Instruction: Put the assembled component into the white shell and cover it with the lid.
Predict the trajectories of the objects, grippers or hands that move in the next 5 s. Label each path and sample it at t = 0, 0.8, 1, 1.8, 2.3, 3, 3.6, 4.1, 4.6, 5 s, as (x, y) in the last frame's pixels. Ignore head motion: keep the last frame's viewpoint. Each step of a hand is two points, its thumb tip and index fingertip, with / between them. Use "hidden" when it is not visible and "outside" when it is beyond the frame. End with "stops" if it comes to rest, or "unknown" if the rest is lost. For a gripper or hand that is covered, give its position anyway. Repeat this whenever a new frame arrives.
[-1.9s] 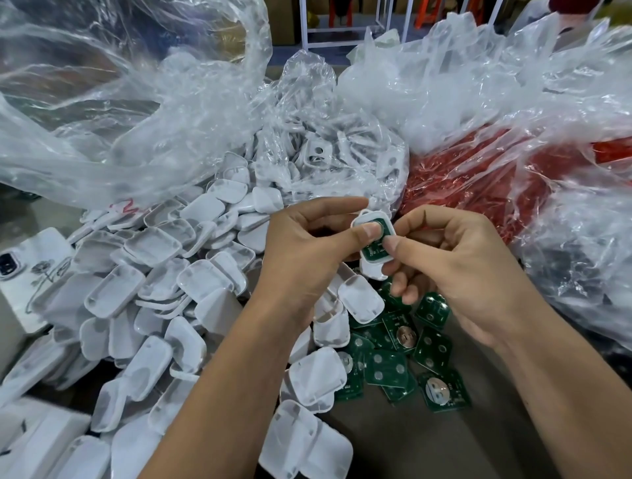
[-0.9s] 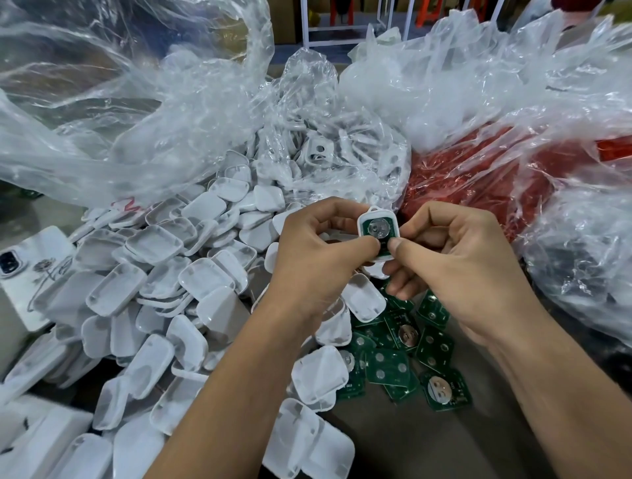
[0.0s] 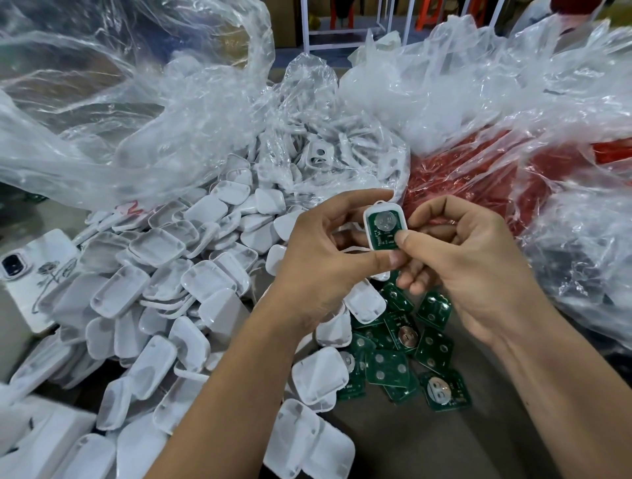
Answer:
white shell with green circuit board: (385, 228) (396, 217) (366, 192) (350, 184) (375, 206) (381, 210) (380, 208) (378, 208) (382, 212) (373, 202)
white plastic lid: (364, 301) (364, 301) (364, 301) (374, 278) (466, 214) hidden hidden hidden hidden (464, 226)
left hand: (402, 259)/(390, 199) (383, 222)/(399, 196) (358, 207)/(369, 183) (347, 205)/(349, 162) (380, 234)/(369, 188) (386, 239)/(373, 194) (385, 235)/(370, 188) (382, 233)/(371, 188) (389, 236)/(379, 195) (378, 222)/(376, 190)
right hand: (396, 237)/(407, 227) (419, 221)/(417, 211) (422, 199)/(421, 222) (362, 280)/(384, 281) (450, 223)/(443, 197) (408, 223)/(379, 198) (403, 221)/(382, 187) (407, 217)/(381, 194) (404, 215)/(383, 200) (463, 185)/(436, 202)

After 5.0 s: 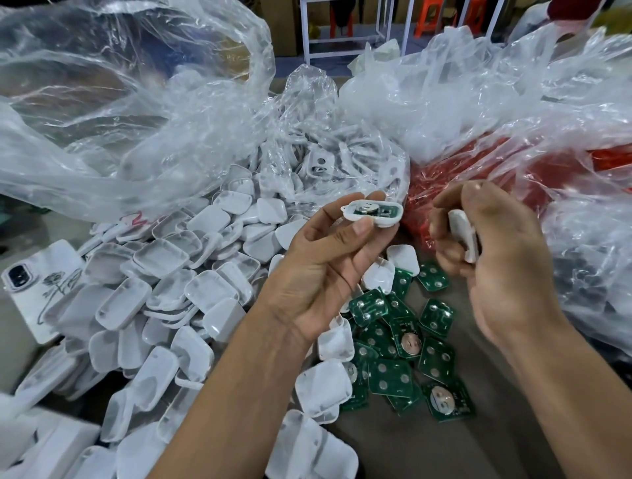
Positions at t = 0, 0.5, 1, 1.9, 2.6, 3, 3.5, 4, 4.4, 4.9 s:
white shell with green circuit board: (373, 211) (376, 207) (368, 207) (358, 206) (350, 201) (351, 203) (385, 224) (392, 233) stops
white plastic lid: (463, 235) (431, 223) (421, 213) (417, 213) (405, 214) (410, 226) (435, 210) (414, 227) (402, 228) (395, 226)
left hand: (378, 232)/(376, 200) (369, 228)/(379, 198) (363, 226)/(366, 192) (358, 223)/(354, 190) (351, 219)/(346, 185) (353, 220)/(347, 186) (391, 250)/(382, 207) (405, 265)/(392, 219) (399, 259)/(385, 215) (399, 254)/(384, 213)
right hand: (462, 194)/(436, 211) (421, 236)/(415, 199) (404, 233)/(420, 183) (403, 230)/(415, 177) (402, 229)/(391, 208) (419, 235)/(380, 202) (413, 230)/(418, 199) (403, 244)/(403, 204) (405, 245)/(394, 210) (398, 237)/(390, 206)

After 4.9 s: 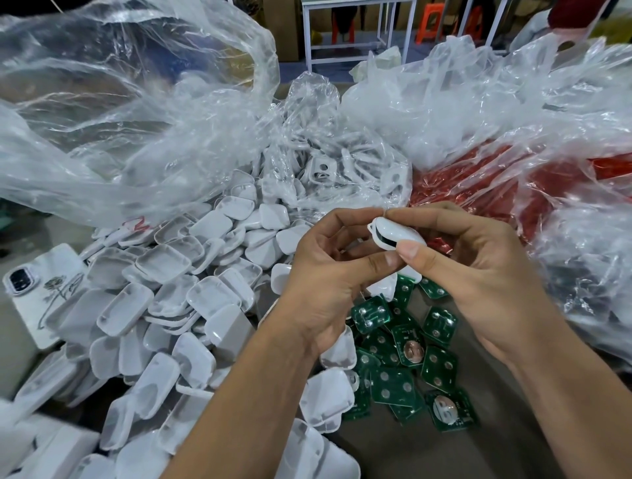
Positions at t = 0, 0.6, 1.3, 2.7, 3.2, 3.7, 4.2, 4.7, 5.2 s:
white plastic lid: (399, 234) (394, 234) (392, 243) (387, 248) (390, 248) (389, 227) (393, 234) (394, 226) (397, 226)
left hand: (403, 261)/(387, 220) (402, 265)/(389, 219) (378, 236)/(375, 229) (374, 240)/(379, 236) (386, 237)/(384, 229) (378, 230)/(376, 226) (385, 238)/(388, 232) (384, 240)/(378, 222) (386, 240)/(383, 218)
right hand: (401, 245)/(393, 214) (400, 236)/(391, 212) (380, 256)/(387, 213) (404, 235)/(408, 241) (401, 235)/(417, 251) (397, 235)/(397, 250) (396, 239)/(400, 220) (400, 238)/(405, 219) (405, 236)/(406, 220)

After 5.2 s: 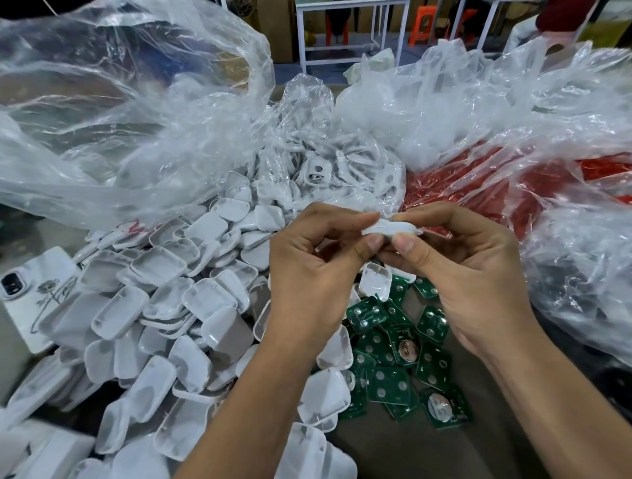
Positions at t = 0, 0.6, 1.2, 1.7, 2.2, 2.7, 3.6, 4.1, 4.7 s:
white shell with green circuit board: (391, 229) (393, 227) (393, 234) (393, 225) (389, 252) (382, 229) (382, 230) (375, 238) (370, 236)
white plastic lid: (391, 227) (393, 225) (393, 232) (393, 225) (389, 252) (382, 228) (382, 233) (375, 240) (370, 238)
left hand: (380, 241)/(377, 219) (388, 235)/(376, 213) (387, 242)/(377, 225) (376, 227)/(369, 219) (386, 252)/(385, 229) (376, 241)/(370, 230) (363, 227)/(364, 221) (359, 222)/(352, 222) (354, 219)/(353, 221)
right hand: (399, 237)/(400, 221) (410, 230)/(412, 218) (397, 235)/(405, 224) (392, 236)/(399, 212) (394, 244)/(398, 227) (391, 239)/(397, 223) (390, 238)/(391, 232) (399, 238)/(383, 236) (394, 244)/(377, 237)

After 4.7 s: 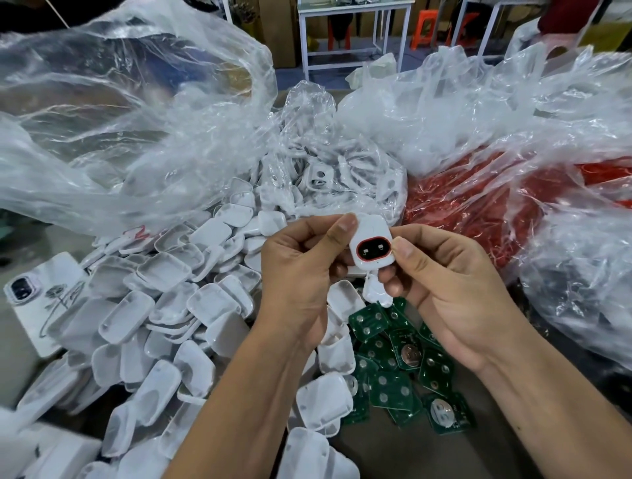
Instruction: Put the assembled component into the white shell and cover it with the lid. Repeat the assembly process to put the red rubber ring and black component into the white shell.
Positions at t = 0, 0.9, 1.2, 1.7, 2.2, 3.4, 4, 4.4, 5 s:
white shell with green circuit board: (371, 242) (381, 249) (250, 130) hidden hidden hidden hidden hidden hidden
white plastic lid: (371, 244) (381, 251) (251, 132) hidden hidden hidden hidden hidden hidden
white plastic lid: (377, 289) (377, 289) hidden hidden hidden (373, 248) (328, 220) (352, 233) (390, 238)
left hand: (356, 225)/(355, 227) (369, 235)/(373, 222) (226, 125)/(231, 109) (106, 125)/(96, 114) (372, 227)/(375, 237) (373, 232)/(361, 237) (323, 215)/(339, 209) (335, 207)/(361, 216) (396, 227)/(398, 249)
right hand: (396, 250)/(378, 242) (395, 239)/(379, 237) (241, 127)/(251, 143) (151, 94)/(144, 93) (387, 287)/(385, 278) (390, 354)/(404, 321) (346, 229)/(382, 250) (386, 218)/(413, 249) (403, 216)/(406, 244)

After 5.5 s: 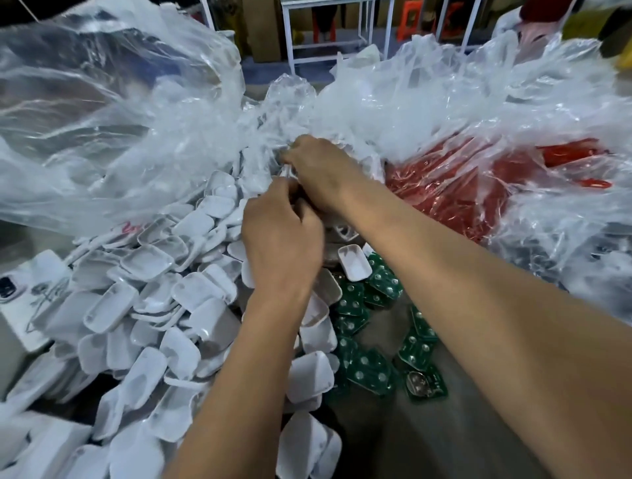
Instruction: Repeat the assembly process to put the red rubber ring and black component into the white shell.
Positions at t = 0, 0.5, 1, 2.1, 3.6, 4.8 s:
white shell with cut-out holes: hidden (333, 191) (601, 199) (336, 220) (334, 229) (336, 219)
small black component: hidden hidden hidden (368, 217) (362, 235) hidden
left hand: (294, 201)/(302, 191) (331, 178)/(344, 178) (578, 210)/(627, 183) (326, 225)/(331, 208) (355, 231)/(359, 226) (315, 188)/(362, 210)
right hand: (298, 168)/(291, 168) (335, 221)/(309, 145) outside/(619, 259) (370, 213)/(375, 203) (365, 236)/(366, 230) (467, 172)/(464, 163)

